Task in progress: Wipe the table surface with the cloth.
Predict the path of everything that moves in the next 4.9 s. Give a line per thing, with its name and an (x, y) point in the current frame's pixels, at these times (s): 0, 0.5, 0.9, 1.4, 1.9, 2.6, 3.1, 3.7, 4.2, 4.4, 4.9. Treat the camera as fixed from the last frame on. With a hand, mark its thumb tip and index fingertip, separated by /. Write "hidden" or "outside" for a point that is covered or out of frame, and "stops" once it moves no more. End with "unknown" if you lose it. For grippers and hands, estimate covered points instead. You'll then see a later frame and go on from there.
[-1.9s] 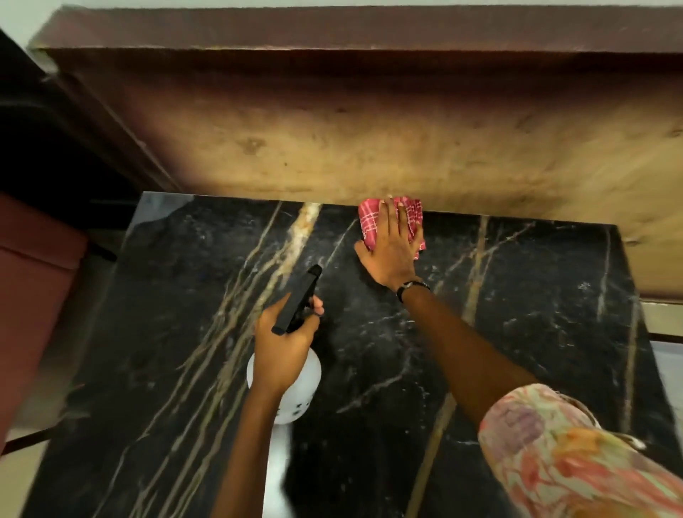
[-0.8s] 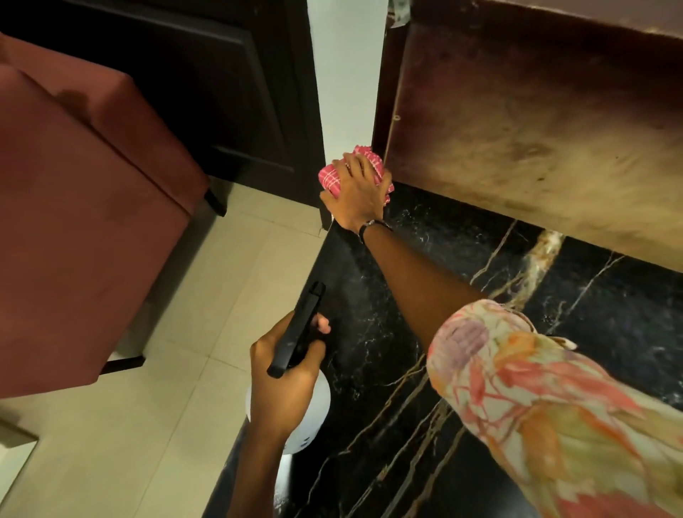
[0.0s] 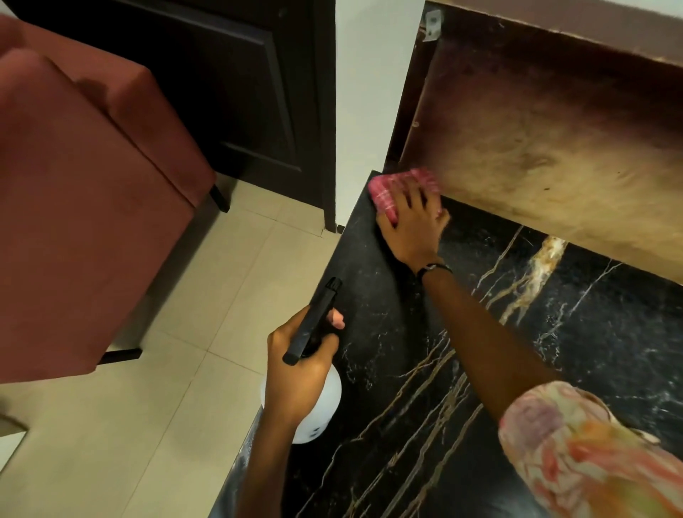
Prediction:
red checked cloth: (403, 192) (344, 246) (297, 344) (270, 447) (220, 489) outside outside outside outside outside outside
white spray bottle with black trigger: (305, 376) (234, 437) outside outside outside outside outside outside outside outside outside
left hand: (329, 334)/(343, 323) (251, 383)/(262, 356) outside/(221, 511) outside outside outside outside outside outside outside outside
right hand: (380, 211)/(394, 180) (326, 280)/(329, 247) (283, 400)/(278, 357) outside/(246, 474) outside outside outside outside outside outside outside

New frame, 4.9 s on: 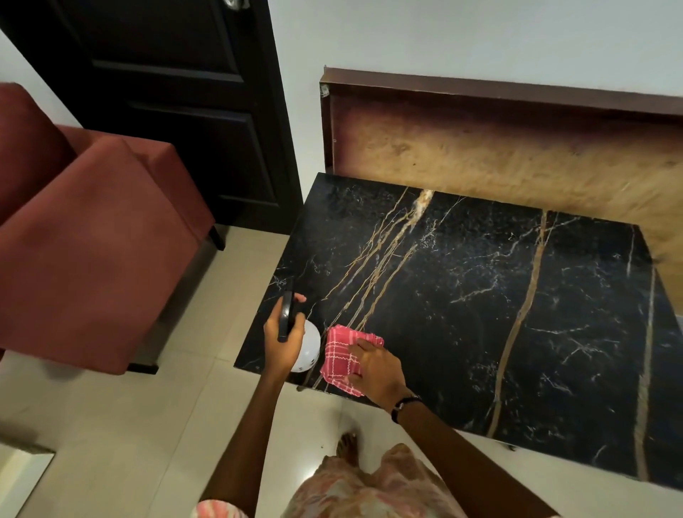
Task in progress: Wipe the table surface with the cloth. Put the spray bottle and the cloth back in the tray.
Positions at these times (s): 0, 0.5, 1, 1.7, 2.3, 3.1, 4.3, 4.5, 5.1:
white spray bottle with black trigger: (296, 336) (296, 339) (348, 328) (669, 368) outside outside stops
left hand: (301, 318)/(298, 306) (312, 339)/(288, 329) (359, 321)/(333, 312) outside/(653, 330) outside outside (577, 369)/(578, 359) (448, 370)/(440, 359) (353, 359)/(323, 346)
right hand: (346, 371)/(348, 338) (350, 366)/(351, 341) (404, 352)/(404, 331) (619, 389)/(663, 343) outside (678, 384)/outside (594, 379)/(583, 373) (484, 372)/(474, 368) (377, 375)/(380, 341)

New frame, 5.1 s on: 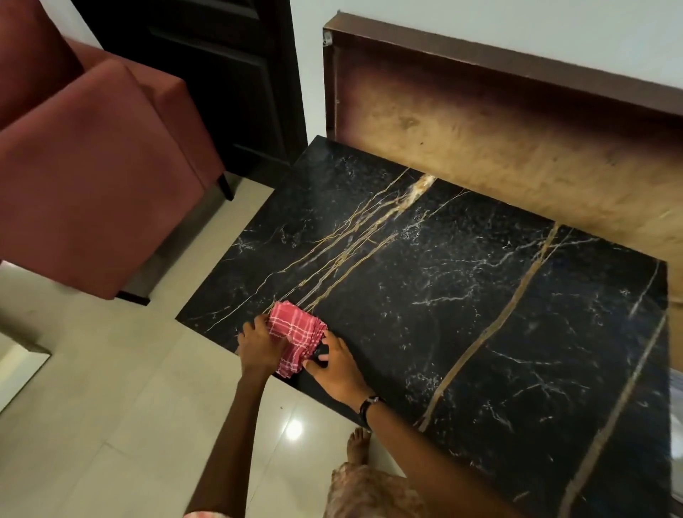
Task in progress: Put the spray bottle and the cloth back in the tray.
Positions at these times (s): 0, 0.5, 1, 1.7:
red checked cloth: (296, 336) (349, 343) (587, 404) outside
left hand: (289, 339)/(264, 320) (361, 343)/(349, 327) (627, 424)/(597, 388) outside
right hand: (304, 362)/(322, 327) (357, 355)/(365, 342) (631, 429)/(613, 406) outside

